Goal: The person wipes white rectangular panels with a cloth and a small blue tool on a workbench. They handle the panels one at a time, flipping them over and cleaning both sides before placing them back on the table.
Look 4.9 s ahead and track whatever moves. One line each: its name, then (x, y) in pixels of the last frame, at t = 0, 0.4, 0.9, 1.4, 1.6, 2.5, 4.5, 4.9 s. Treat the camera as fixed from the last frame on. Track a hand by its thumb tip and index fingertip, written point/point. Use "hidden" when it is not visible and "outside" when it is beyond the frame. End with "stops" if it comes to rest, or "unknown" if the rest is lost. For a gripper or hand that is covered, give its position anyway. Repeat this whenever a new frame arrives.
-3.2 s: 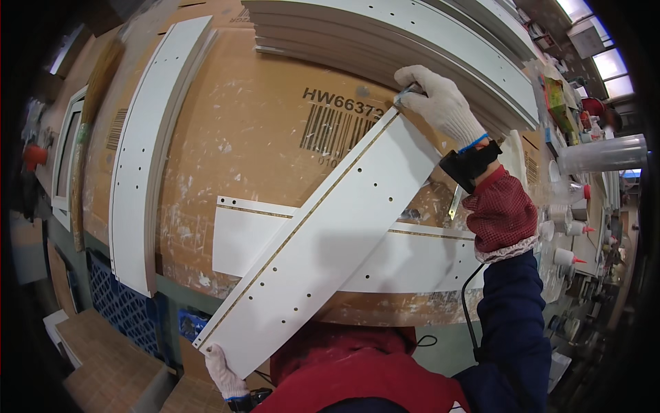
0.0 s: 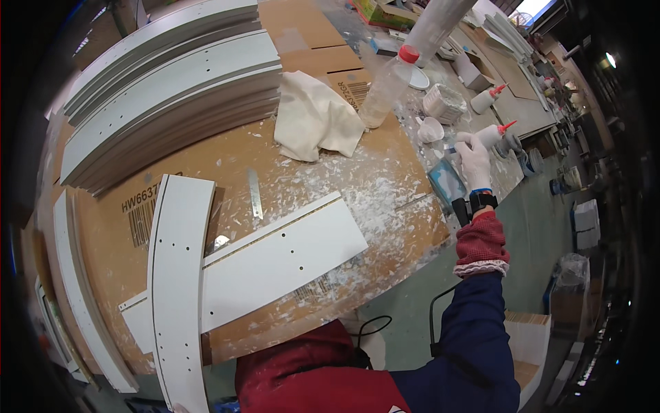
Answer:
white grooved panel with holes: hidden hidden hidden hidden (173, 290) (189, 301) (175, 367) (180, 369)
small blue and white tool: (454, 150) (428, 124) (442, 125) (465, 146) (457, 164) (203, 161) (164, 410) (169, 412)
right hand: (458, 145)/(457, 139) (434, 127)/(432, 117) (446, 121)/(448, 113) (472, 142)/(470, 134) (462, 157)/(462, 149) (205, 149)/(202, 140) (166, 410)/(160, 411) (167, 412)/(162, 412)

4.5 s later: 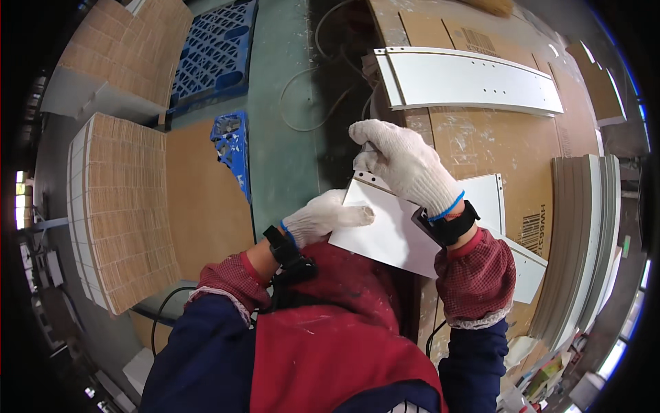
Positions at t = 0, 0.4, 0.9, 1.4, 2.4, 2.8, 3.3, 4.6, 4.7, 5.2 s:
white grooved panel with holes: (433, 225) (429, 227) (442, 238) (456, 251) (484, 77) (493, 76) (502, 86) stops
white grooved panel with holes: (524, 271) (524, 271) (524, 271) (524, 271) (524, 271) (524, 271) (524, 271) (469, 293) (471, 296) (453, 290)
small blue and white tool: (367, 153) (357, 157) (406, 147) (503, 324) (445, 303) (452, 313) (466, 326) (446, 161) (446, 164) (407, 147)
left hand: (373, 215)/(377, 208) (375, 215)/(381, 206) (372, 211)/(377, 208) (345, 215)/(359, 211) (344, 71)/(356, 70) (392, 61)/(398, 62) (444, 181)/(419, 189) (452, 173)/(461, 146) (451, 174)/(461, 148) (415, 160)/(420, 132)
right hand: (368, 158)/(363, 139) (359, 151)/(354, 136) (419, 143)/(418, 121) (517, 327)/(518, 314) (458, 307)/(458, 294) (464, 318)/(462, 304) (475, 331)/(476, 316) (455, 337)/(478, 346) (456, 355)/(472, 364) (448, 365)/(468, 363)

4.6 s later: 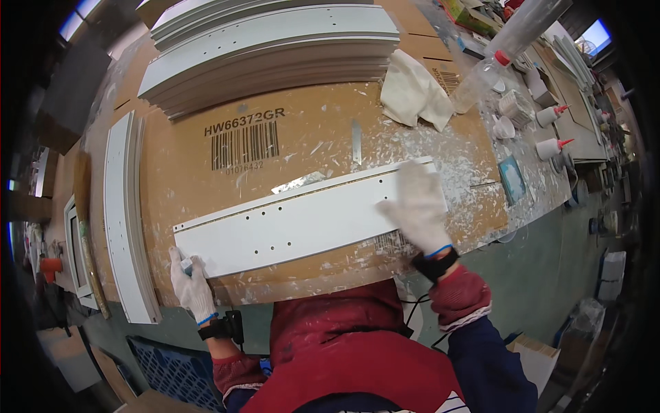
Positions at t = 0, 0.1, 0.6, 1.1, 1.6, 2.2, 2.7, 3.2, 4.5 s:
white grooved panel with holes: (301, 224) (304, 223) (296, 250) (302, 250) (302, 250) (298, 252) (298, 254) (309, 249) (280, 255)
small blue and white tool: (187, 265) (188, 265) (184, 301) (288, 268) (366, 234) (425, 165) (421, 162) (404, 155) (203, 301)
narrow metal scraper blade: (356, 142) (356, 142) (356, 142) (356, 142) (356, 142) (356, 142) (356, 142) (356, 142) (364, 122)
left hand: (194, 259)/(174, 250) (195, 261)/(175, 251) (190, 295)/(174, 288) (313, 265)/(318, 235) (283, 276)/(290, 260) (188, 292)/(175, 293) (187, 293)/(176, 293) (192, 296)/(178, 297) (205, 293)/(196, 288)
right hand: (375, 212)/(393, 171) (406, 200)/(427, 165) (411, 221)/(417, 183) (316, 286)/(300, 257) (381, 240)/(375, 219) (431, 165)/(427, 155) (424, 163)/(419, 156) (407, 165)/(405, 153) (370, 133)/(383, 132)

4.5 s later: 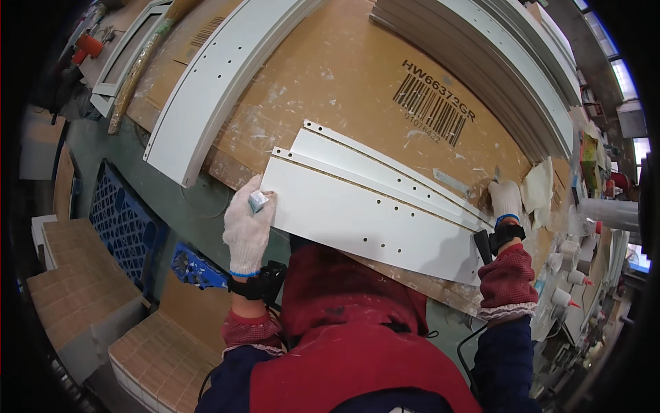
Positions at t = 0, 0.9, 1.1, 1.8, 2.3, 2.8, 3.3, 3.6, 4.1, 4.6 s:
white grooved panel with holes: (387, 222) (389, 237) (388, 237) (382, 236) (402, 239) stops
small blue and white tool: (258, 200) (265, 233) (266, 232) (265, 235) (259, 233) (247, 227) (244, 233) (253, 237) (259, 235) (254, 246)
narrow metal scraper blade: (497, 176) (469, 208) (387, 180) (402, 187) (358, 201) (523, 276) (525, 270) (503, 263) (263, 215) (278, 254)
left hand: (270, 195)/(258, 181) (284, 228)/(283, 201) (284, 228)/(287, 202) (284, 229)/(287, 203) (281, 226)/(280, 199) (274, 219)/(269, 189) (276, 221)/(277, 193) (276, 227)/(276, 203) (265, 235)/(285, 214) (243, 229)/(278, 212)
right hand: (491, 184)/(496, 192) (465, 218)/(469, 217) (389, 194)/(393, 193) (401, 201)/(402, 191) (362, 225)/(361, 209) (516, 282)/(521, 275) (518, 276)/(525, 266) (495, 267)/(503, 257) (293, 238)/(286, 215) (304, 266)/(291, 249)

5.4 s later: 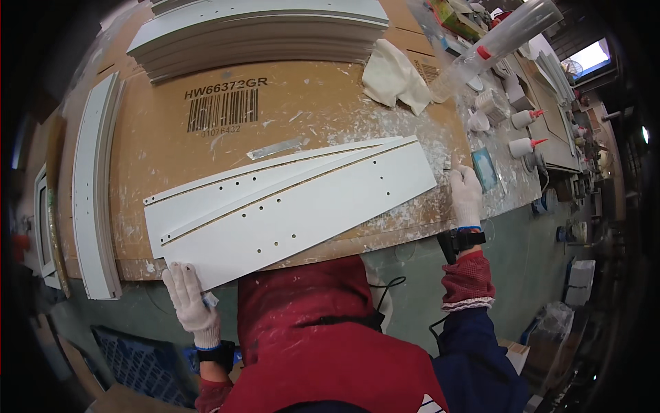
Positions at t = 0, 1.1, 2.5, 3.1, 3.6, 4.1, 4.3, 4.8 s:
white grooved panel with holes: (299, 214) (316, 205) (295, 211) (297, 212) (298, 211) (292, 220) stops
small blue and white tool: (209, 300) (189, 350) (178, 303) (181, 303) (179, 300) (181, 326) (192, 328) (192, 328)
narrow metal scraper blade: (450, 169) (422, 83) (303, 175) (353, 150) (387, 119) (377, 101) (320, 125) (235, 211)
left hand: (203, 287)/(185, 266) (196, 331)/(182, 320) (194, 304)/(196, 301) (196, 304)/(198, 303) (195, 301)/(198, 301) (194, 316)/(198, 315) (207, 319)/(208, 315) (205, 317)/(206, 310)
right hand: (453, 172)/(455, 169) (427, 90)/(422, 96) (326, 176)/(326, 170) (366, 156)/(367, 153) (398, 124)/(398, 119) (379, 110)/(382, 105) (330, 131)/(327, 126) (264, 216)/(249, 207)

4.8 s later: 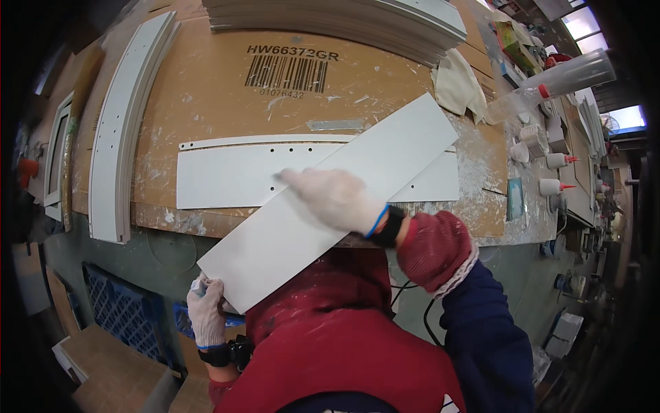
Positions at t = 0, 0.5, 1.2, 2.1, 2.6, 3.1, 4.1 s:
white grooved panel with holes: (330, 201) (332, 197) (308, 222) (310, 220) (316, 210) (307, 215) (331, 196)
narrow metal scraper blade: (280, 177) (443, 101) (201, 260) (333, 195) (243, 260) hidden hidden
left hand: (216, 279)/(218, 271) (212, 281)/(213, 273) (194, 271)/(206, 258) (185, 276)/(205, 249) (183, 275)/(203, 249) (176, 268)/(199, 243) (225, 276)/(231, 268)
right hand: (310, 189)/(296, 177) (447, 105)/(444, 94) (232, 270)/(213, 256) (335, 218)/(318, 196) (266, 278)/(248, 263) (292, 261)/(281, 251) (405, 209)/(408, 191)

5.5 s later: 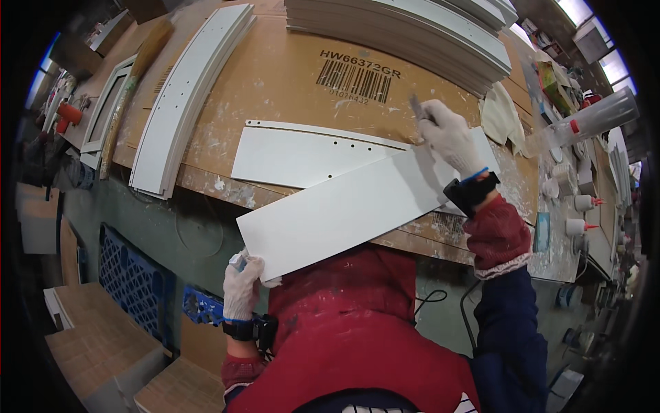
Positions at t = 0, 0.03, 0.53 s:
narrow metal scraper blade: (418, 110) (425, 115) (443, 183)
right hand: (426, 127)/(421, 120) (431, 127)/(427, 120) (449, 193)/(441, 180)

